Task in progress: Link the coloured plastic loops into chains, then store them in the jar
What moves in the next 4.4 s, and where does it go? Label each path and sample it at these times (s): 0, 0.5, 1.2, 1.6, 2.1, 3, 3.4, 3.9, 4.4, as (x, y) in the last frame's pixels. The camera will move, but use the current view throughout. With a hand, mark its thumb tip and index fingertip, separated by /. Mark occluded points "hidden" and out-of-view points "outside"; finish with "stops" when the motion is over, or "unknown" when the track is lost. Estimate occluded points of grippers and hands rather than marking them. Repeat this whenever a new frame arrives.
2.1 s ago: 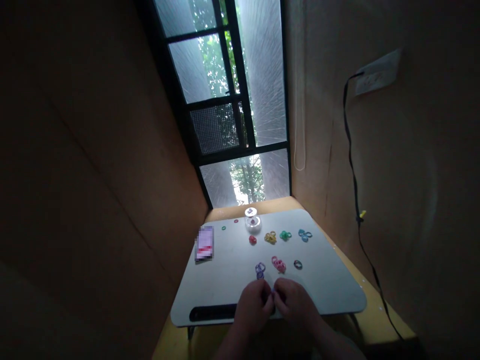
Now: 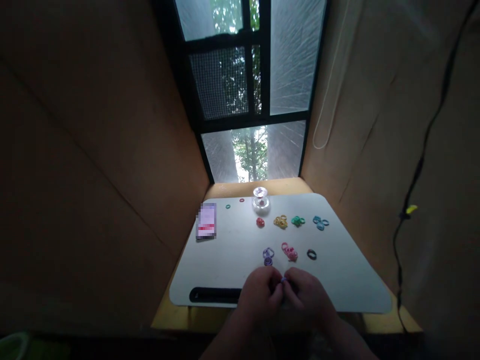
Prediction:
left hand: (279, 287)/(279, 287) (279, 287)/(278, 288) (280, 289)/(280, 290) (279, 291)/(279, 291) (279, 292)/(279, 293) (282, 293)/(280, 291) (283, 290)/(281, 291) (277, 283)/(275, 286) (275, 274)/(279, 267)
right hand: (287, 283)/(290, 291) (288, 284)/(291, 291) (289, 284)/(290, 291) (289, 286)/(291, 293) (289, 288)/(292, 295) (290, 278)/(289, 284) (288, 280)/(291, 286) (289, 281)/(290, 288) (280, 272)/(286, 283)

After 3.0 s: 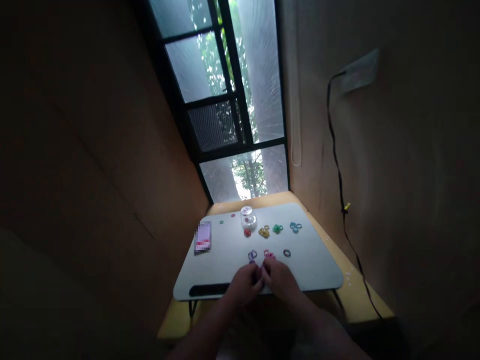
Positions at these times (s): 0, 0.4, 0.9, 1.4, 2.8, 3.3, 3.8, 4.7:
left hand: (260, 282)/(258, 281) (260, 280)/(258, 281) (255, 275)/(253, 277) (254, 268)/(258, 263) (256, 268)/(257, 265) (253, 266)/(253, 269) stops

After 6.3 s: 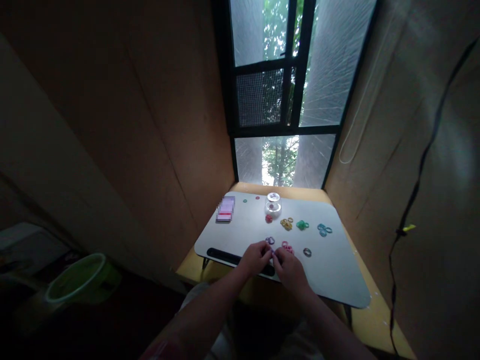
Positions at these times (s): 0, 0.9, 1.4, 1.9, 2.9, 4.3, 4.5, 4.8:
purple plastic loop: (272, 253) (272, 252) (271, 252) (270, 252) (271, 250) (268, 239) stops
left hand: (270, 252)/(270, 255) (270, 251)/(271, 253) (268, 252)/(270, 254) (268, 252)/(267, 253) (267, 252)/(271, 251) (267, 237)/(268, 237) (266, 235)/(267, 231) (240, 207)/(242, 206)
right hand: (275, 256)/(275, 262) (274, 255)/(275, 263) (275, 258)/(276, 265) (275, 260)/(276, 267) (273, 253)/(274, 260) (280, 255)/(286, 262) stops

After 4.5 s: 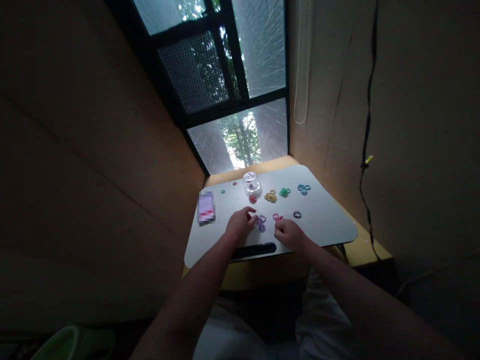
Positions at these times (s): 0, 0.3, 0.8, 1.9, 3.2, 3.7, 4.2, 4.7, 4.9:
small green plastic loop: (223, 191) (223, 191) hidden (271, 235) (270, 238) stops
left hand: (257, 217)/(256, 213) (221, 200)/(222, 199) unknown
right hand: (277, 233)/(284, 237) (277, 235)/(284, 238) (276, 235)/(284, 237) (274, 237)/(276, 239) (274, 238)/(276, 242) (273, 238)/(278, 244) (274, 240)/(278, 245) (275, 242)/(275, 243) (275, 243)/(274, 243)

